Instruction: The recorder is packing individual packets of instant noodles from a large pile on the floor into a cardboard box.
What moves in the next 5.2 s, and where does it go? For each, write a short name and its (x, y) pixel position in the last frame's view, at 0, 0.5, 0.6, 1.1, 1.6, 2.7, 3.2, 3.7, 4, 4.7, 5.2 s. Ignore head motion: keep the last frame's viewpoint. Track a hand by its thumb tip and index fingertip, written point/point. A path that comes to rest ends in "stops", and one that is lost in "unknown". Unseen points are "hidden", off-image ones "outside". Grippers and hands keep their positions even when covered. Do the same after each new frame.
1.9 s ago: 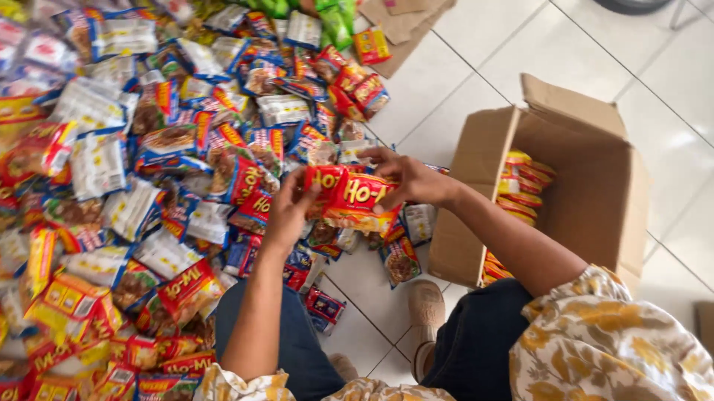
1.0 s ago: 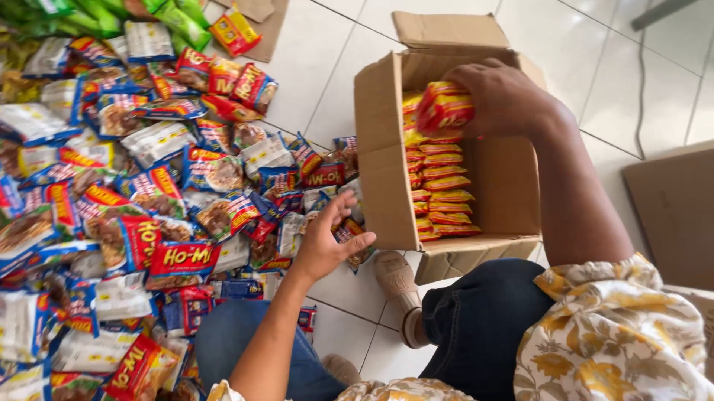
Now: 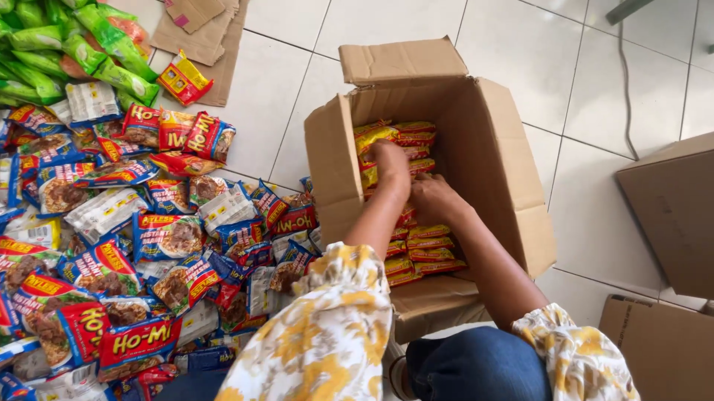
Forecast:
stack of red Ho-Mi noodle packets: (386, 199) (389, 193) (384, 191) (373, 192) hidden hidden hidden hidden hidden hidden hidden
red Ho-Mi noodle packet: outside outside outside outside outside outside outside outside outside (234, 333) (234, 333)
red Ho-Mi noodle packet: hidden hidden hidden hidden hidden outside outside outside outside (211, 344) (256, 310)
left hand: (393, 158)/(389, 158) (363, 145)/(363, 137) (367, 143)/(366, 136) (365, 134)/(367, 140) (366, 229)/(342, 183) (175, 391)/(182, 389) outside outside outside outside (287, 383)/(271, 382)
right hand: (421, 215)/(406, 197) (410, 207)/(387, 173) (402, 206)/(379, 170) (374, 186)/(373, 142) (373, 184)/(380, 139) (270, 235)/(281, 236) (187, 393)/(193, 391) outside outside (218, 345)/(227, 329) (244, 351)/(239, 303)

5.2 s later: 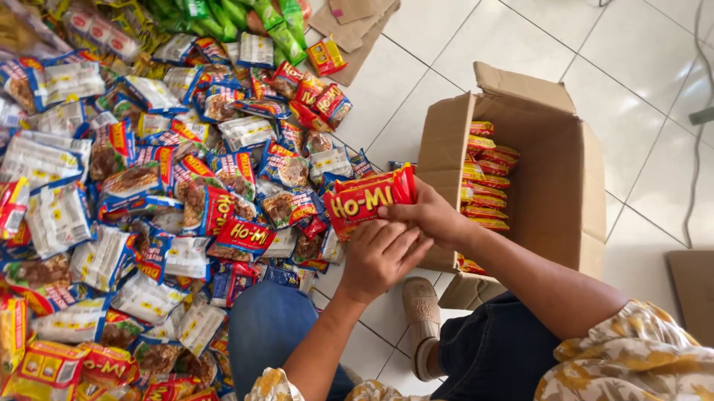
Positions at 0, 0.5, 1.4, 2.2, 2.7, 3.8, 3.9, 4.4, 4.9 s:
red Ho-Mi noodle packet: (371, 202) (387, 195) (456, 207) hidden hidden hidden hidden hidden hidden
red Ho-Mi noodle packet: (344, 223) (377, 217) (428, 225) hidden hidden hidden hidden hidden hidden
left hand: (418, 239)/(410, 232) (383, 226)/(368, 199) (461, 263)/(453, 242) (458, 259)/(450, 247) (433, 247)/(441, 232) (434, 248)/(431, 212) (436, 249)/(432, 214) (443, 246)/(437, 212) (362, 231)/(354, 237)
right hand: (384, 212)/(378, 183) (398, 236)/(386, 192) (468, 221)/(446, 195) (452, 178)/(450, 132) (439, 179)/(448, 129) (424, 186)/(460, 135) (424, 184)/(465, 134) (474, 145)/(492, 137) (365, 170)/(368, 170)

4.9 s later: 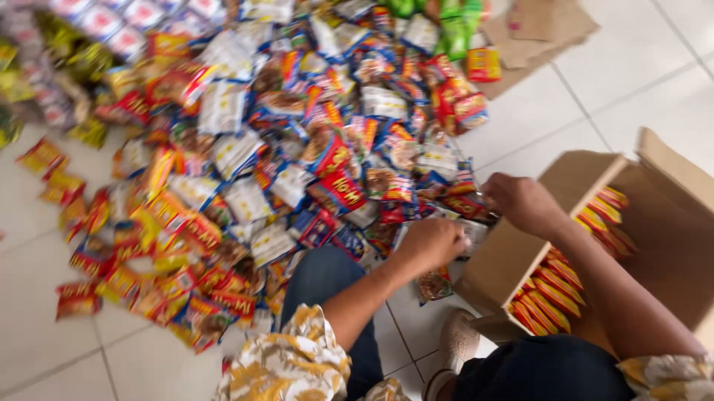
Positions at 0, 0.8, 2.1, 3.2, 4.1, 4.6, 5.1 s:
red Ho-Mi noodle packet: hidden (163, 240) (170, 280) (526, 206) (603, 285) (558, 261) hidden
red Ho-Mi noodle packet: (167, 215) (167, 215) (223, 220) (502, 225) (578, 292) (518, 258) hidden
left hand: (463, 241)/(451, 242) (155, 252)/(123, 244) (164, 284)/(157, 277) (514, 184)/(518, 178) (583, 254)/(591, 247) (554, 233)/(547, 232) (584, 247)/(580, 232)
right hand: (495, 188)/(496, 188) (301, 255)/(309, 250) (200, 235)/(211, 220) (565, 209)/(549, 203) (622, 321)/(626, 272) (568, 284)/(584, 251) (567, 262)/(581, 233)

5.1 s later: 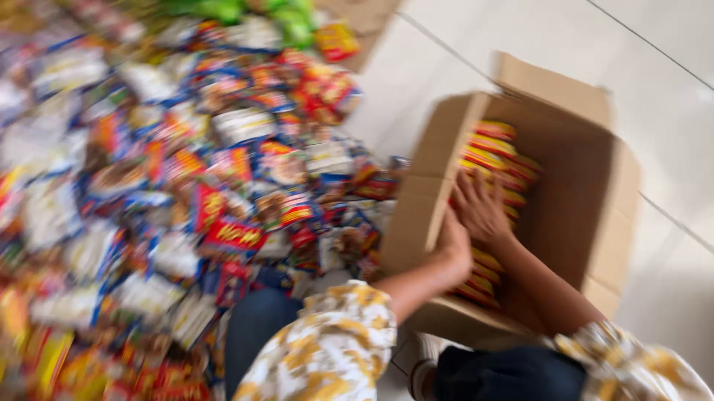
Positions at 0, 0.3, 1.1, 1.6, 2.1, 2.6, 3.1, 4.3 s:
red Ho-Mi noodle packet: hidden hidden hidden outside outside (242, 303) (248, 305) (429, 251)
red Ho-Mi noodle packet: hidden hidden hidden outside outside outside (147, 396) (419, 246)
left hand: (446, 200)/(443, 185) (484, 262)/(482, 253) outside outside outside outside outside (439, 286)/(411, 223)
right hand: (456, 211)/(453, 180) (461, 213)/(446, 190) (256, 300)/(251, 290) outside outside (252, 291)/(237, 281) (258, 293)/(246, 272) (455, 283)/(428, 219)

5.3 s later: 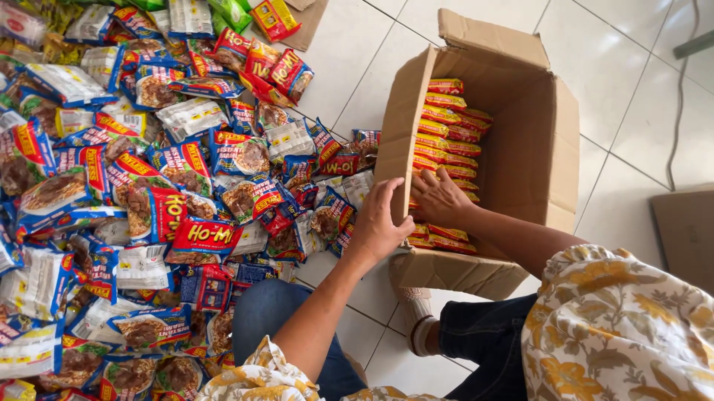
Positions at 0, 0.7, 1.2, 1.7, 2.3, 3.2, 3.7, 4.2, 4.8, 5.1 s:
red Ho-Mi noodle packet: outside outside outside outside outside outside outside (124, 340) (165, 268) (187, 265)
red Ho-Mi noodle packet: outside outside outside outside outside outside outside (158, 308) (188, 273) (208, 275)
left hand: (410, 218)/(399, 179) (406, 219)/(391, 188) (376, 204)/(364, 178) (129, 325)/(127, 319) outside outside outside (90, 351)/(94, 324) (167, 307)/(150, 270) (206, 286)/(163, 249)
right hand: (414, 215)/(409, 185) (409, 208)/(397, 179) (419, 201)/(403, 167) (284, 184)/(303, 181) (155, 373)/(119, 377) outside outside (141, 297)/(140, 290) (172, 260)/(177, 253) (196, 280)/(148, 232)

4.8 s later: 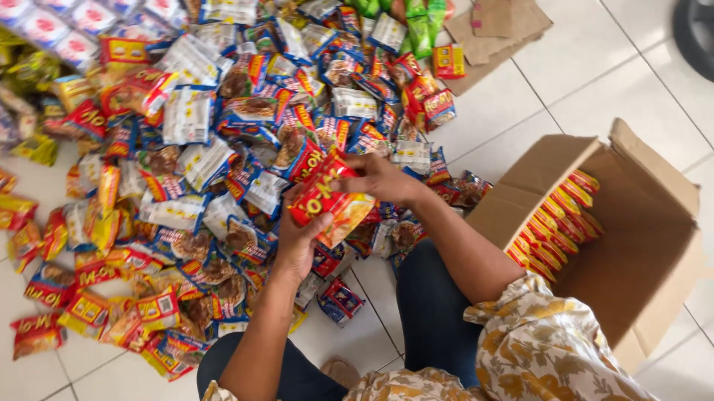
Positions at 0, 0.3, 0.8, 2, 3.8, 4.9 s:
red Ho-Mi noodle packet: (320, 189) (347, 191) (392, 173) hidden hidden hidden
red Ho-Mi noodle packet: (335, 203) (356, 208) (393, 179) hidden hidden hidden
red Ho-Mi noodle packet: (139, 94) (139, 94) (139, 94) (139, 94) (126, 85) (196, 214)
left hand: (320, 217)/(307, 185) (347, 219)/(325, 175) (359, 214)/(350, 187) (343, 199)/(341, 200) (56, 131)/(67, 142) (134, 332)/(146, 323)
right hand: (337, 186)/(333, 184) (353, 209)/(342, 155) (398, 215)/(396, 156) (501, 281)/(504, 276) (287, 173)/(292, 166) (102, 255)/(68, 230)

